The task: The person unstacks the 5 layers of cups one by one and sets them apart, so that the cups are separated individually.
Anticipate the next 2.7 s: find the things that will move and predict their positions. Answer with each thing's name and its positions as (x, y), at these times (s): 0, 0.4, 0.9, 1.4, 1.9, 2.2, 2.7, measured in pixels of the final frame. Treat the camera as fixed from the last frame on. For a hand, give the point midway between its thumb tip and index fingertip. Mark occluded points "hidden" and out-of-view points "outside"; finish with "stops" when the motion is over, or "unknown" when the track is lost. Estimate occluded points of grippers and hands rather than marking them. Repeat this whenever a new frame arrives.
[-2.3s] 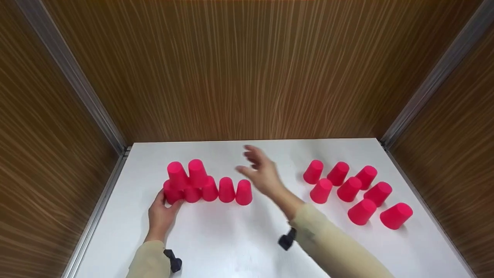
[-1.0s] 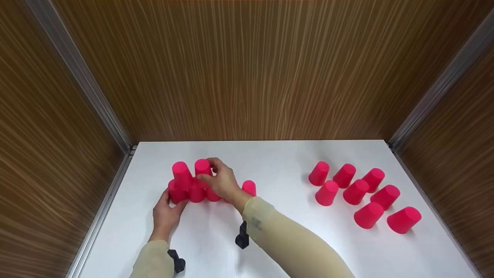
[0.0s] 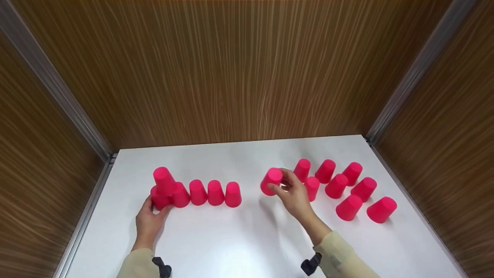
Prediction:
red plastic cup: hidden (306, 192) (321, 208) (318, 209) stops

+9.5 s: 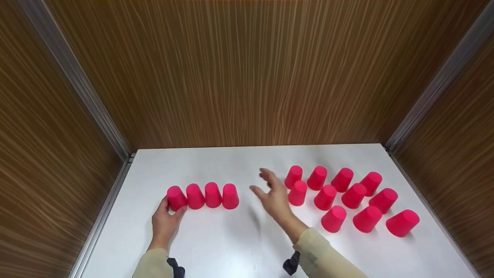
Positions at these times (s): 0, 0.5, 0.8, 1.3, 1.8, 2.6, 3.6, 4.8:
red plastic cup: (230, 196) (230, 196) (230, 195) (244, 197) (280, 211) (302, 215) (304, 211) (304, 211)
right hand: (259, 175) (234, 187) (233, 189) (250, 190) (285, 202) (308, 206) (308, 200) (216, 186)

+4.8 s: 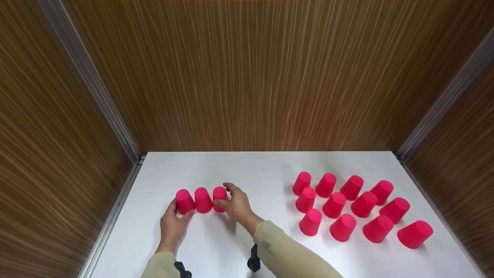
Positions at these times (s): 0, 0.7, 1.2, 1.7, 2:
red plastic cup: (220, 198) (230, 194) (268, 183) (276, 182) (277, 183)
right hand: (224, 190) (236, 186) (275, 175) (283, 175) (283, 175)

